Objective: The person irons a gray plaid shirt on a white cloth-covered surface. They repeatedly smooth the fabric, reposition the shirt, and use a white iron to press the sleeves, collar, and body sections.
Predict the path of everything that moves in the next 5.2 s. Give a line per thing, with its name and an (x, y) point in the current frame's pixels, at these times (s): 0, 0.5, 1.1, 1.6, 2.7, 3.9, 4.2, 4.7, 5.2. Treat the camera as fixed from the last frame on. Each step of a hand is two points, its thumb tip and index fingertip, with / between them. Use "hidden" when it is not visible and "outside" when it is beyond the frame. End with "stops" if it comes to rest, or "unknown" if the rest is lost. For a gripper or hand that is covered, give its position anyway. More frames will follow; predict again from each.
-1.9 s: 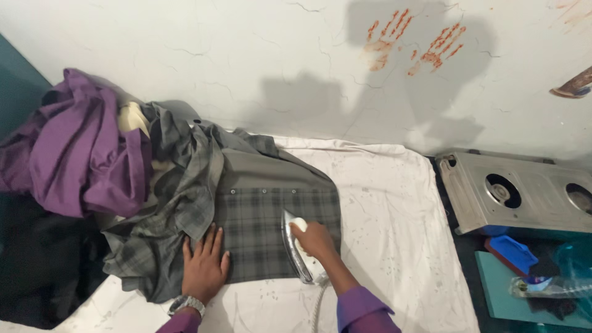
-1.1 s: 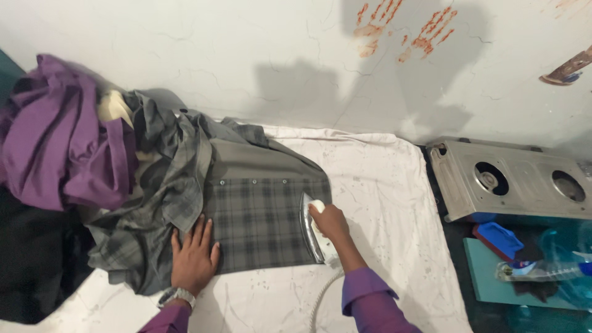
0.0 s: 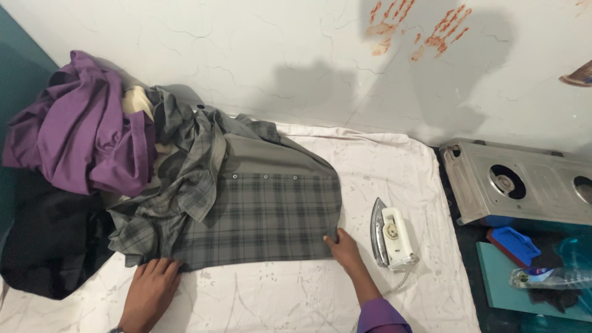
gray plaid shirt: (229, 196) (225, 215) (228, 237) (230, 231) (228, 234) (227, 248) (233, 254) (234, 256) (190, 212)
left hand: (179, 278)/(180, 260) (150, 307)/(163, 300) (215, 243)/(196, 224) (157, 226)/(149, 213) (177, 210)/(171, 208) (260, 293)/(254, 266) (229, 288)/(221, 266) (205, 280)/(202, 268) (119, 193)/(114, 186)
right hand: (323, 238)/(331, 238) (335, 285)/(327, 275) (308, 212)/(312, 204) (330, 210)/(335, 208) (311, 180)/(319, 179) (269, 249)/(265, 231) (293, 227)/(291, 211) (311, 237)/(320, 204) (211, 254)/(217, 231)

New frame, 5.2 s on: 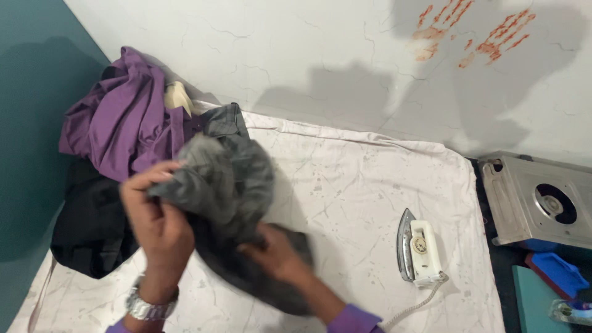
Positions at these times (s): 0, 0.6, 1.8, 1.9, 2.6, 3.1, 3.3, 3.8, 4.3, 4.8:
gray plaid shirt: (227, 208) (225, 228) (234, 232) (234, 233) (237, 230) (151, 238) (207, 235) (218, 247) (216, 250) (213, 251)
left hand: (168, 186)/(164, 179) (189, 209)/(185, 200) (203, 213)/(202, 202) (206, 216)/(204, 204) (192, 197)/(193, 192) unknown
right hand: (242, 249)/(248, 228) (322, 228)/(317, 220) (330, 223)/(334, 218) (329, 225)/(332, 219) (322, 222)/(326, 219) (218, 289)/(216, 277) (286, 255)/(286, 255) (312, 273)/(310, 269) (396, 230)/(403, 221) (411, 227)/(426, 237)

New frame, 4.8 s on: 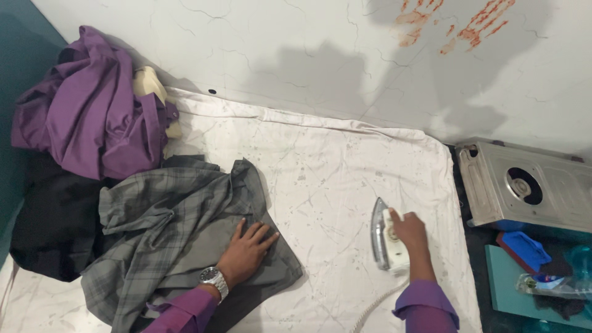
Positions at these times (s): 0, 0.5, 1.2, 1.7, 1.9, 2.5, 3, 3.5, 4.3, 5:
white clothes iron: (392, 236) (312, 268) (299, 257) (289, 244) (287, 239) (285, 233) (282, 233) (280, 228) (281, 222) (275, 205)
gray plaid shirt: (190, 245) (190, 245) (205, 247) (203, 251) (203, 252) (204, 249) (207, 247) stops
left hand: (264, 252)/(274, 233) (259, 243)/(269, 231) (258, 207)/(260, 197) (257, 194)/(253, 197) (256, 196)/(253, 199) (235, 187)/(236, 182) (242, 171)/(234, 171) (241, 180)/(245, 172) (243, 176)/(241, 180) (240, 178)/(240, 176)
right hand: (389, 211)/(403, 220) (296, 253)/(310, 246) (281, 240)/(297, 237) (273, 231)/(290, 229) (270, 228)/(288, 227) (267, 217)/(284, 218) (266, 216)/(284, 217) (266, 216)/(283, 217) (263, 212)/(281, 214) (258, 201)/(275, 204)

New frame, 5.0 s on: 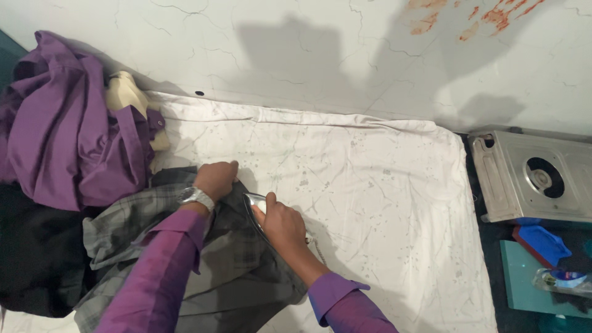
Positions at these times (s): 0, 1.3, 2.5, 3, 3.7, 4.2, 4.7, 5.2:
white clothes iron: (273, 221) (257, 190) (258, 197) (280, 248) (347, 269) (378, 274) stops
gray plaid shirt: (205, 254) (200, 250) (206, 258) (201, 273) (198, 279) (199, 283) (241, 223) (224, 217)
left hand: (232, 178)/(231, 175) (227, 168)/(221, 168) (221, 172)/(219, 167) (221, 194)/(223, 189) (217, 233)/(225, 215) (205, 263)/(218, 249) (183, 188)/(183, 176) (249, 277)/(249, 268)
right hand: (253, 207)/(272, 208) (236, 181)/(255, 183) (236, 185)/(256, 184) (256, 227)/(275, 224) (331, 246)/(348, 238) (287, 268)/(298, 252) (358, 139)/(356, 140) (289, 229)/(295, 213)

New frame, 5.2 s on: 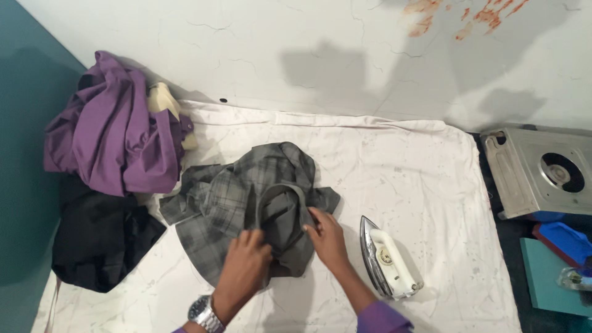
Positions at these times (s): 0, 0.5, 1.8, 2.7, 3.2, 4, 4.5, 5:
left hand: (268, 259)/(268, 252) (283, 245)/(278, 245) (285, 245)/(283, 234) (297, 241)/(305, 228) (299, 235)/(299, 228) (301, 235)/(290, 240) (301, 239)/(290, 238) (296, 232)/(282, 237)
right hand: (306, 224)/(312, 210) (294, 239)/(299, 231) (293, 247)/(299, 231) (299, 244)/(305, 234) (306, 233)/(310, 227) (301, 247)/(306, 235) (301, 223)/(304, 204) (301, 213)/(306, 204)

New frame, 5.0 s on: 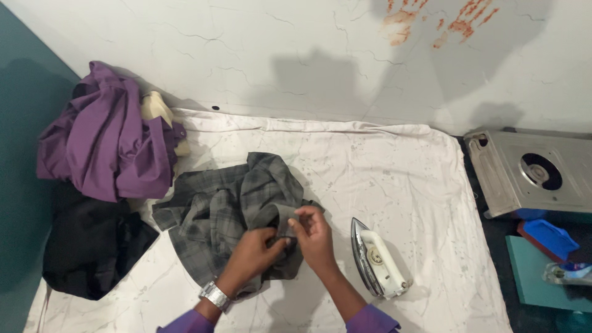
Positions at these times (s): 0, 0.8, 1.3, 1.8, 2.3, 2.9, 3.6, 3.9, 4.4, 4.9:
gray plaid shirt: (236, 217) (259, 183) (242, 177) (263, 218) (260, 217) (261, 235) (256, 240) (259, 243) (253, 234) (257, 233)
left hand: (287, 241)/(273, 246) (300, 89)/(271, 98) (81, 67)/(99, 96) (196, 214)/(184, 197) (219, 277)/(222, 259) (167, 306)/(182, 289) (199, 216)/(179, 199) (185, 206)/(177, 207) (161, 203)/(153, 201) (152, 203)/(147, 206)
right hand: (291, 222)/(297, 213) (232, 281)/(246, 247) (421, 190)/(409, 171) (343, 205)/(349, 184) (377, 226)/(380, 218) (340, 272)/(337, 268) (318, 264)/(324, 254) (336, 242)/(342, 240) (356, 206)/(370, 201) (377, 210)/(386, 206)

